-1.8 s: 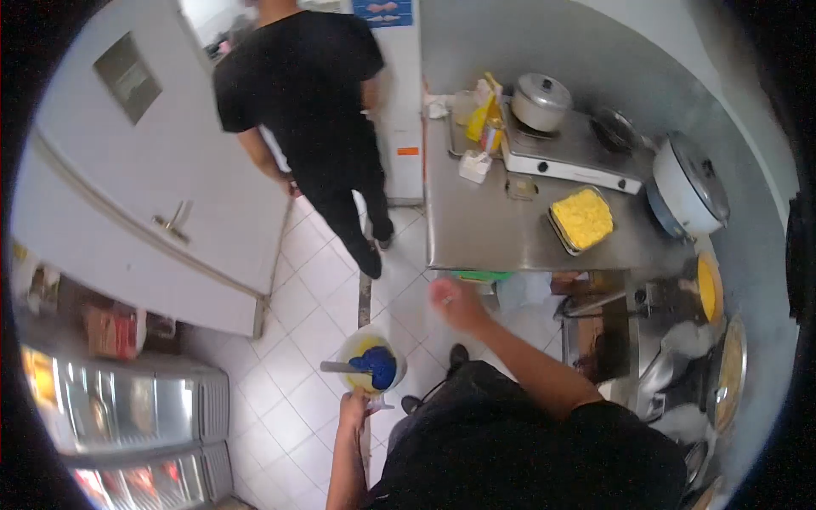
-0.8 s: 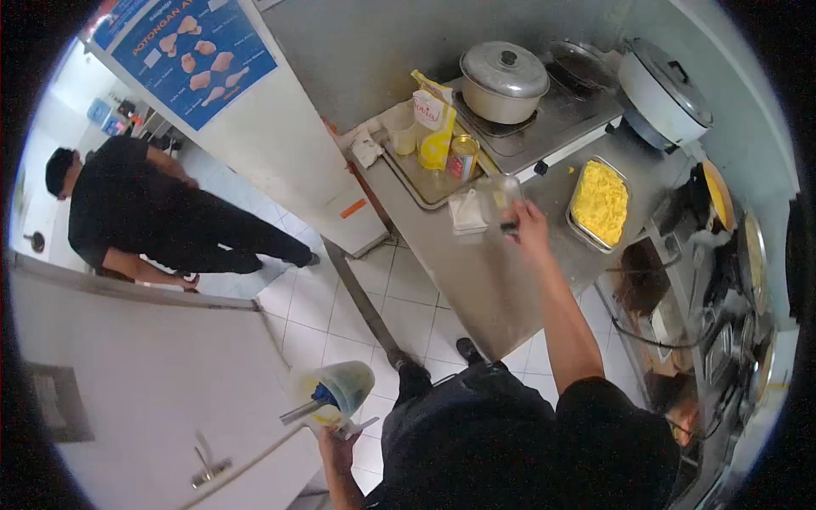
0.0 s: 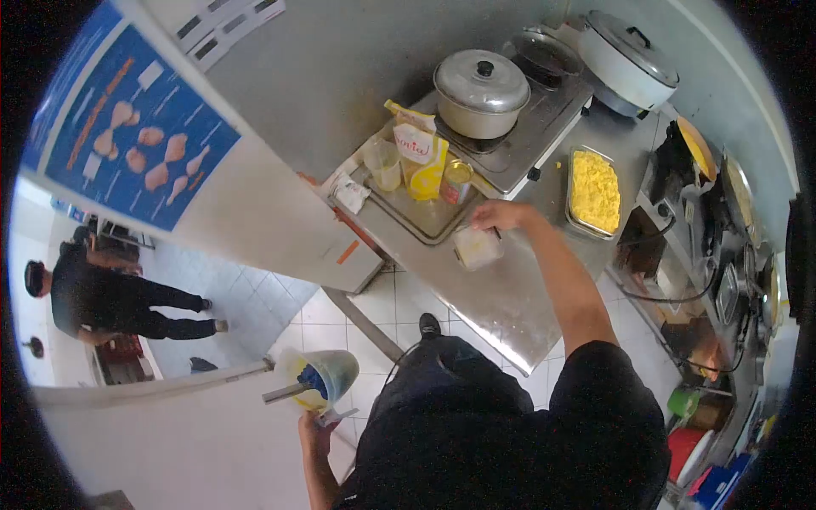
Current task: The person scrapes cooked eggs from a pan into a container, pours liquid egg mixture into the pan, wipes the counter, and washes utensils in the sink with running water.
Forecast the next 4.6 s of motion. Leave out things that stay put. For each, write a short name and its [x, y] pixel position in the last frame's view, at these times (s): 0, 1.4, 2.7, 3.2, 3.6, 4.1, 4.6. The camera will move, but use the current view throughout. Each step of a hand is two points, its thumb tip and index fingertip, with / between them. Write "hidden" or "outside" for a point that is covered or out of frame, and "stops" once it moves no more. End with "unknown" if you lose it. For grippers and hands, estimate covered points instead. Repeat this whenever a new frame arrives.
clear plastic measuring jug: [316, 381] [302, 309] [297, 306] stops
large translucent plastic jug: [343, 370] [331, 308] [327, 307] stops
metal whisk: [287, 391] [272, 312] [269, 307] stops
dark blue cloth: [312, 379] [300, 308] [298, 304] stops
small clear plastic lid: [477, 242] [467, 238] [464, 243] [462, 245] [463, 245] [457, 250] [454, 251]
left hand: [319, 410]/[323, 402] [298, 336]/[304, 332] [291, 335]/[294, 330] [286, 333]/[296, 333] stops
right hand: [475, 229]/[478, 227] [487, 236]/[490, 237] [482, 240]/[494, 239] [482, 238]/[484, 240] [482, 234]/[488, 235] [475, 239]/[482, 243] [475, 245]/[478, 244]

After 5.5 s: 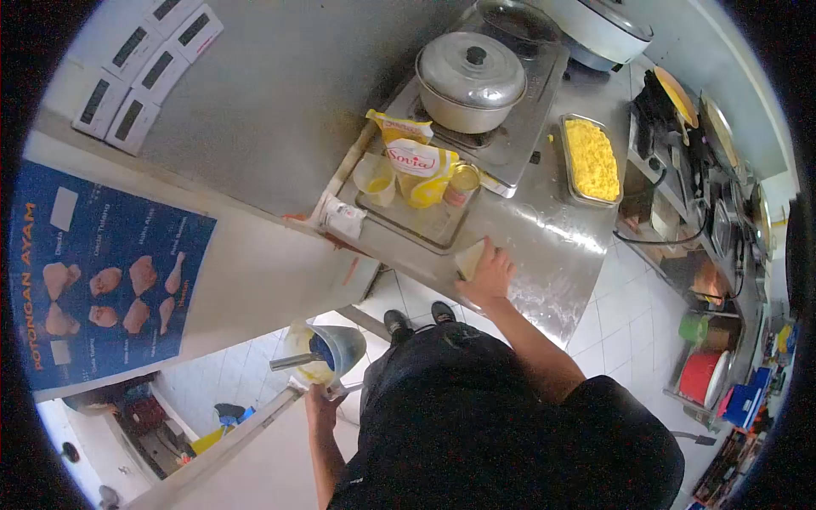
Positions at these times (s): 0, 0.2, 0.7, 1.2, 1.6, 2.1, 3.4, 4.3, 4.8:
clear plastic measuring jug: [320, 353] [317, 356] [309, 364] [298, 372] [301, 373] [300, 382] [215, 420] [162, 432] [168, 457]
large translucent plastic jug: [351, 344] [349, 345] [340, 350] [330, 355] [332, 355] [329, 362] hidden hidden hidden
metal whisk: [293, 361] [293, 364] [294, 370] [293, 377] [295, 377] [296, 386] [229, 414] [178, 434] [185, 458]
dark blue cloth: [321, 351] [319, 353] [317, 358] [311, 362] [313, 363] [312, 372] [232, 404] [171, 423] [177, 448]
small clear plastic lid: [469, 260] [445, 238] [432, 220] [432, 220] [432, 220] [432, 220] hidden hidden hidden
white square plastic container: [471, 263] [446, 240] [433, 223] [433, 223] [433, 223] [433, 223] hidden hidden hidden
yellow and white cooking oil pouch: [421, 170] [421, 170] [413, 165] [405, 185] [421, 176] [414, 161] [391, 271] [137, 368] [161, 465]
left hand: [323, 384]/[326, 377] [322, 387]/[326, 378] [318, 391]/[328, 383] [314, 393]/[324, 384] [314, 393]/[327, 385] [317, 401]/[328, 391] [239, 425]/[246, 420] [179, 433]/[182, 428] [182, 453]/[184, 450]
right hand: [462, 281]/[493, 238] [448, 263]/[459, 213] [430, 176]/[443, 161] [412, 153]/[418, 152] [397, 154]/[400, 148] [383, 140]/[388, 131] [405, 231]/[416, 218] [142, 367]/[143, 363] [152, 460]/[156, 457]

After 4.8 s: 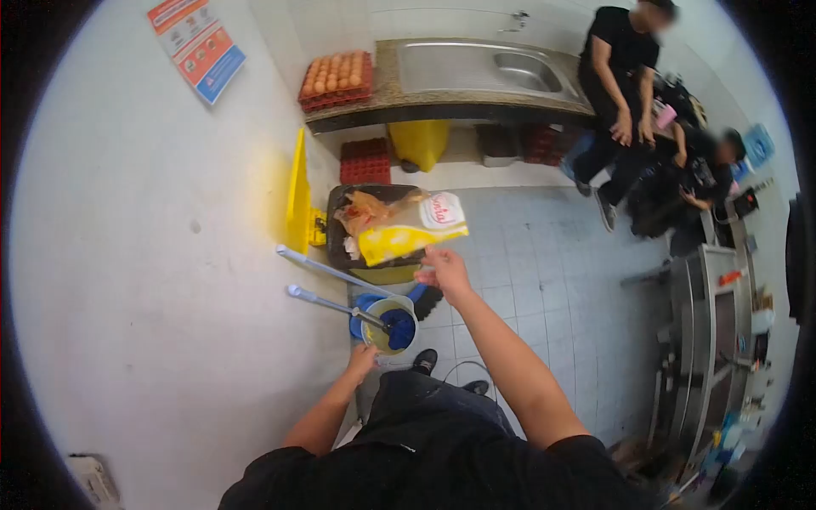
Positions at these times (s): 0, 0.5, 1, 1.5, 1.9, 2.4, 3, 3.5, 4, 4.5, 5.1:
clear plastic measuring jug: [388, 328] [484, 285] [667, 271] [735, 312] [731, 334] [703, 340] stops
large translucent plastic jug: hidden hidden [673, 296] [736, 331] [732, 349] [707, 347] hidden hidden hidden hidden hidden
metal whisk: [372, 320] [472, 278] [668, 257] [739, 296] [735, 322] [708, 331] stops
dark blue cloth: [399, 328] [497, 285] [678, 280] [741, 319] [737, 339] [709, 343] [710, 336] [726, 337] [728, 340] [699, 361] [700, 357]
yellow and white cooking oil pouch: [414, 227] [389, 216] hidden hidden hidden hidden hidden hidden hidden hidden hidden
left hand: [376, 346]/[380, 347] [471, 302]/[473, 303] [671, 278]/[666, 277] [740, 305]/[735, 308] [733, 329]/[730, 333] [707, 335]/[703, 337] [708, 346]/[706, 346] [723, 336]/[723, 333] [729, 339]/[724, 343] [700, 358]/[697, 359] [721, 344]/[719, 348]
right hand: [430, 250]/[430, 254] [594, 339]/[593, 341] [752, 275]/[751, 271] [779, 327]/[778, 329] [766, 356]/[760, 367] [756, 355]/[750, 365] [753, 362]/[750, 368] [723, 345]/[719, 349] [723, 340]/[720, 342] [719, 351]/[718, 352] [722, 346]/[722, 345]

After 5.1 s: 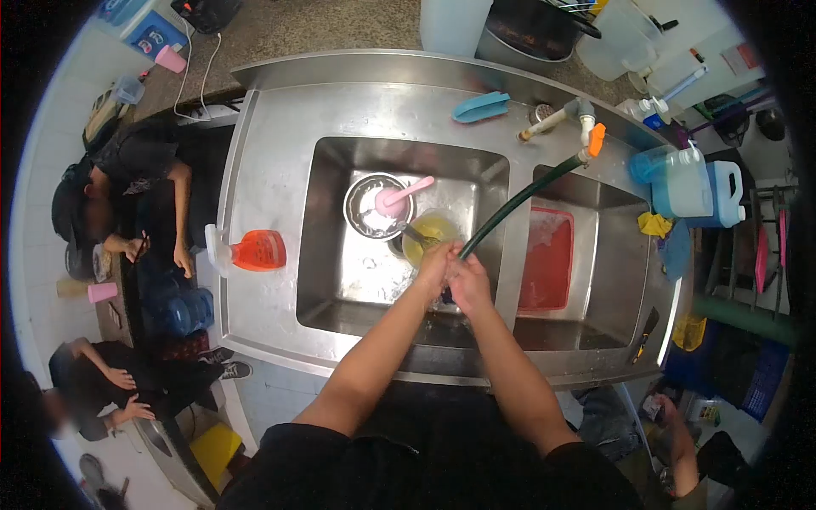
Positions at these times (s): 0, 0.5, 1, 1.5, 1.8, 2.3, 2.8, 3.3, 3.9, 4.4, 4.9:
clear plastic measuring jug: [427, 238] [427, 238] [427, 238] [427, 238] [427, 238] [427, 238] [427, 238] [427, 238] [427, 238] [429, 241] [431, 218]
metal whisk: [416, 236] [416, 236] [416, 236] [416, 236] [416, 236] [416, 236] [416, 236] [416, 236] [416, 236] [416, 236] [436, 201]
green scouring pad: hidden hidden hidden [718, 206] [491, 261] [423, 255] [429, 241] [429, 241] [429, 241] [429, 241] [423, 217]
yellow-green sponge: hidden hidden hidden [684, 219] [480, 240] [609, 217] hidden hidden hidden hidden hidden
left hand: [449, 243]/[461, 245] [450, 225]/[462, 231] [448, 219]/[457, 226] [545, 249]/[544, 242] [477, 225]/[497, 219] [460, 232]/[466, 236] [454, 218]/[464, 228] [430, 234]/[448, 235] [466, 250]/[456, 245] [424, 260]/[419, 271] [424, 237]/[420, 240]
right hand: [453, 256]/[453, 248] [545, 257]/[547, 263] [681, 179]/[681, 166] [684, 222]/[681, 210] [481, 247]/[482, 230] [634, 224]/[627, 216] [638, 220]/[629, 216] [472, 227]/[458, 225] [449, 249]/[449, 240] [461, 220]/[453, 226] [454, 215]/[451, 224]

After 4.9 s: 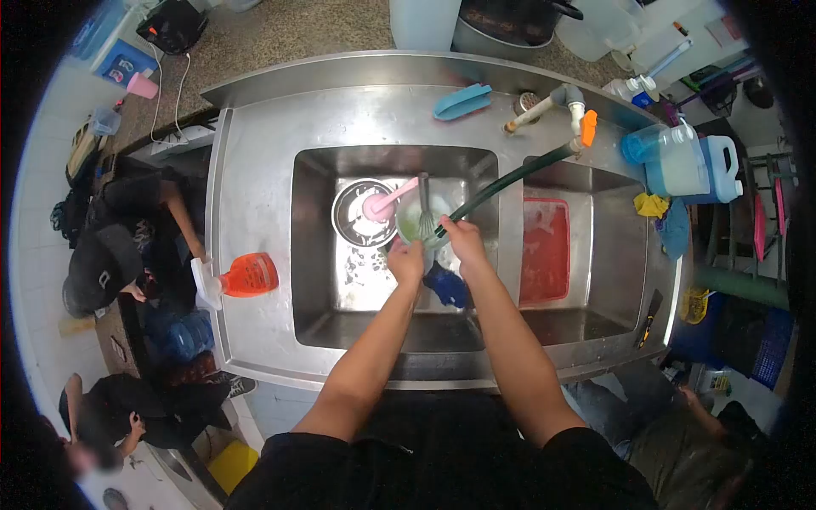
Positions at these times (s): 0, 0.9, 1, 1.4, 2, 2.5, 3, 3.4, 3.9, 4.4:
clear plastic measuring jug: [421, 222] [397, 232] [387, 247] [380, 280] [387, 289] stops
metal whisk: [425, 204] [419, 200] [413, 204] [399, 270] [407, 282] stops
green rubber hose: [502, 182] [506, 168] [510, 162] [494, 186] [508, 186] [511, 189] [508, 186] [507, 199] stops
green scouring pad: [412, 224] [394, 236] [383, 248] [369, 284] [382, 284] stops
yellow and white wrapper scrap: hidden hidden hidden [419, 221] [419, 221] [418, 183] [417, 138] stops
left hand: [416, 242]/[412, 245] [391, 261]/[394, 263] [374, 275]/[378, 276] [353, 298]/[353, 304] [360, 294]/[355, 284] [435, 224]/[434, 218] [416, 165]/[412, 160] [436, 255]/[445, 254] [475, 266]/[464, 256] [446, 254]/[455, 258]
right hand: [444, 218]/[442, 227] [424, 203]/[419, 204] [425, 200]/[419, 201] [426, 235]/[428, 224] [426, 237]/[434, 229] [447, 229]/[446, 225] [445, 230]/[439, 229] [437, 263]/[435, 253] [440, 265]/[441, 256] [460, 270]/[458, 243]

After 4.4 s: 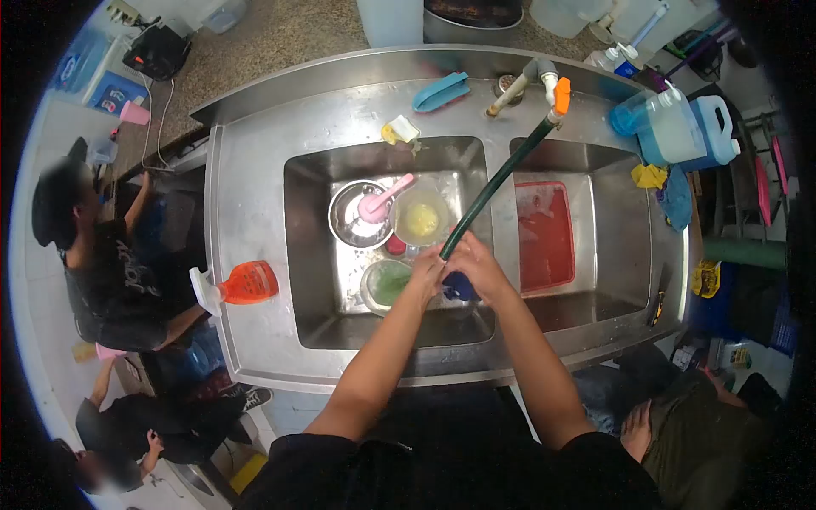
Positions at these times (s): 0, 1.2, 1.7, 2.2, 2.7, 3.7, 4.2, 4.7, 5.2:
left hand: [442, 246]/[452, 249] [463, 251]/[462, 256] [444, 251]/[453, 254] [458, 287]/[489, 304] [448, 239]/[460, 249] [503, 464]/[511, 450] [533, 489]/[540, 476] [569, 508]/[572, 502] outside
right hand: [452, 258]/[448, 231] [447, 249]/[445, 243] [465, 251]/[451, 247] [480, 236]/[466, 238] [465, 271]/[457, 273] outside outside outside outside

